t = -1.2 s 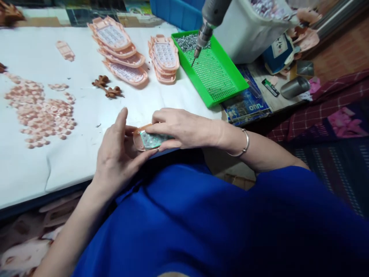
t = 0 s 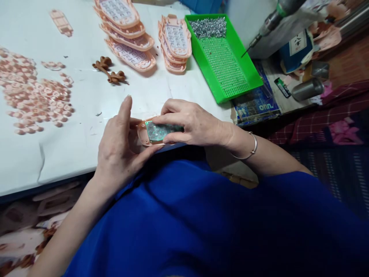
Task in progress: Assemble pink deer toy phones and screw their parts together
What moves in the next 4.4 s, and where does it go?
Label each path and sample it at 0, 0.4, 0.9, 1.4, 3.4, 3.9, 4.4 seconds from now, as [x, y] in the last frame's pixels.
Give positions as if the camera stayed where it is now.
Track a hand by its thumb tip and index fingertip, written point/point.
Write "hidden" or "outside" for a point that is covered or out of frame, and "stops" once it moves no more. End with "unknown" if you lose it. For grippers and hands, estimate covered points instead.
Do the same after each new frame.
grey electric screwdriver: [284, 11] [284, 11] [284, 11] [284, 11] hidden outside outside
pink toy phone body with circuit board: [160, 131] [159, 131] [159, 132] [170, 128] [194, 118] stops
left hand: [162, 147]/[130, 95] [164, 147]/[131, 93] [163, 143]/[171, 130] [150, 144]/[176, 128] [188, 131]/[197, 123] stops

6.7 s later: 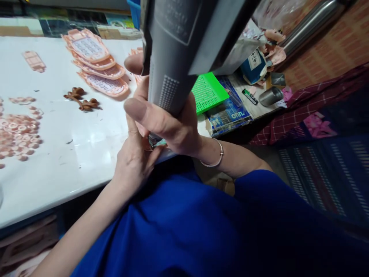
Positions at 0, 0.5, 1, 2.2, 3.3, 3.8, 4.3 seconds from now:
grey electric screwdriver: [176, 58] [165, 58] [202, 20] hidden hidden hidden hidden
pink toy phone body with circuit board: [159, 143] [162, 139] [166, 136] [126, 143] [126, 143] [133, 138] [133, 137]
brown antler piece: [82, 99] [82, 99] [82, 99] [82, 99] [120, 114] [148, 115] [144, 122]
left hand: [161, 143]/[144, 115] [159, 143]/[155, 137] [163, 146]/[144, 112] [86, 140]/[88, 133] [126, 128]/[117, 128] [142, 146]/[137, 128] [139, 150]/[140, 128]
right hand: [116, 105]/[120, 85] [87, 131]/[105, 95] [114, 42]/[117, 26] [97, 104]/[98, 107] [98, 131]/[114, 114] [141, 125]/[146, 123] [142, 131]/[146, 127]

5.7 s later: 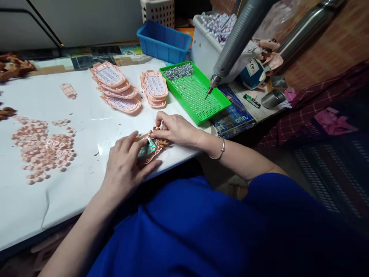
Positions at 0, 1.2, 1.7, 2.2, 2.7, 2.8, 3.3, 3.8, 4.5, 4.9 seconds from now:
pink toy phone body with circuit board: [148, 149] hidden hidden [113, 101] [159, 147] [168, 155] [166, 160] stops
brown antler piece: [160, 137] hidden hidden [67, 89] [137, 132] [151, 138] [148, 146] [147, 152] [150, 153] [146, 154]
left hand: [156, 158]/[149, 141] [113, 105]/[122, 107] [113, 105]/[122, 108] [68, 94]/[99, 97] [152, 149]/[150, 133] [158, 157]/[157, 139] [156, 161]/[156, 144] [154, 165]/[153, 151] [160, 164]/[157, 153] [159, 166]/[153, 155]
right hand: [151, 134]/[156, 127] [91, 75]/[98, 58] [94, 79]/[103, 69] [109, 114]/[106, 87] [161, 156]/[156, 127] [163, 148]/[156, 133] [154, 152]/[164, 148] [154, 157]/[163, 155] [159, 158]/[164, 154] [154, 159]/[163, 157]

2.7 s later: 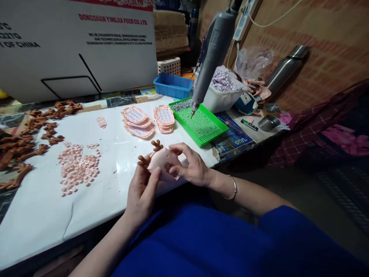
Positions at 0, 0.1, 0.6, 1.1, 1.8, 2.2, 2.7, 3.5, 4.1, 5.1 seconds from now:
pink toy phone body with circuit board: [166, 165] [173, 173] [172, 177] [171, 179] [174, 180] [173, 178] [161, 174] [169, 174] [167, 176] [154, 168]
brown antler piece: [150, 153] [160, 158] [158, 164] [157, 170] [158, 171] [155, 171] [135, 169] [149, 169] [147, 172] [128, 170]
left hand: [161, 167]/[159, 154] [165, 174]/[164, 159] [163, 178]/[163, 163] [162, 181]/[161, 169] [166, 180]/[164, 171] [166, 182]/[160, 173] [150, 177]/[143, 166] [161, 177]/[156, 165] [161, 180]/[151, 171] [146, 170]/[133, 170]
right hand: [168, 173]/[164, 149] [169, 166]/[164, 154] [162, 169]/[170, 167] [162, 173]/[169, 172] [166, 175]/[170, 172] [162, 175]/[169, 174] [164, 174]/[165, 167] [161, 169]/[158, 166] [158, 171]/[154, 166] [164, 165]/[164, 162]

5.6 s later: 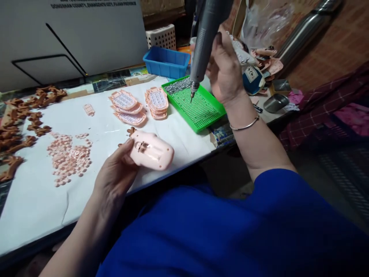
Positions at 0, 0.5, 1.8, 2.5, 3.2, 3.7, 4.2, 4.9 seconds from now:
grey electric screwdriver: [220, 34] [241, 34] [241, 44] [208, 52] [204, 55] [201, 57] [205, 54] [242, 50]
pink toy phone body with circuit board: [151, 151] [177, 186] [181, 148] stops
brown antler piece: [127, 138] [169, 155] [175, 127] [174, 128] [174, 128] [174, 128] [174, 129] [179, 127]
left hand: [136, 138]/[135, 137] [179, 165]/[178, 161] [187, 137]/[183, 133] [185, 138]/[182, 133] [186, 138]/[183, 133] [186, 138]/[182, 134] [187, 139]/[183, 134] [191, 140]/[185, 137]

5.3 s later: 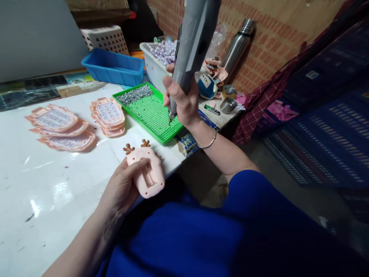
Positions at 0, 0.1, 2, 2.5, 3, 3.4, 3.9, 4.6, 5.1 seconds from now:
grey electric screwdriver: [191, 46] [186, 48] hidden [201, 55] [192, 62] [192, 61] [187, 70] [164, 87] hidden
pink toy phone body with circuit board: [146, 172] [147, 171] hidden [141, 157] [139, 157] [139, 157] [133, 159] [131, 158] [136, 163]
brown antler piece: [137, 146] [138, 146] hidden [130, 135] [127, 134] [126, 135] [116, 138] [115, 138] [113, 140]
right hand: [159, 68]/[167, 70] [147, 52]/[155, 59] unknown

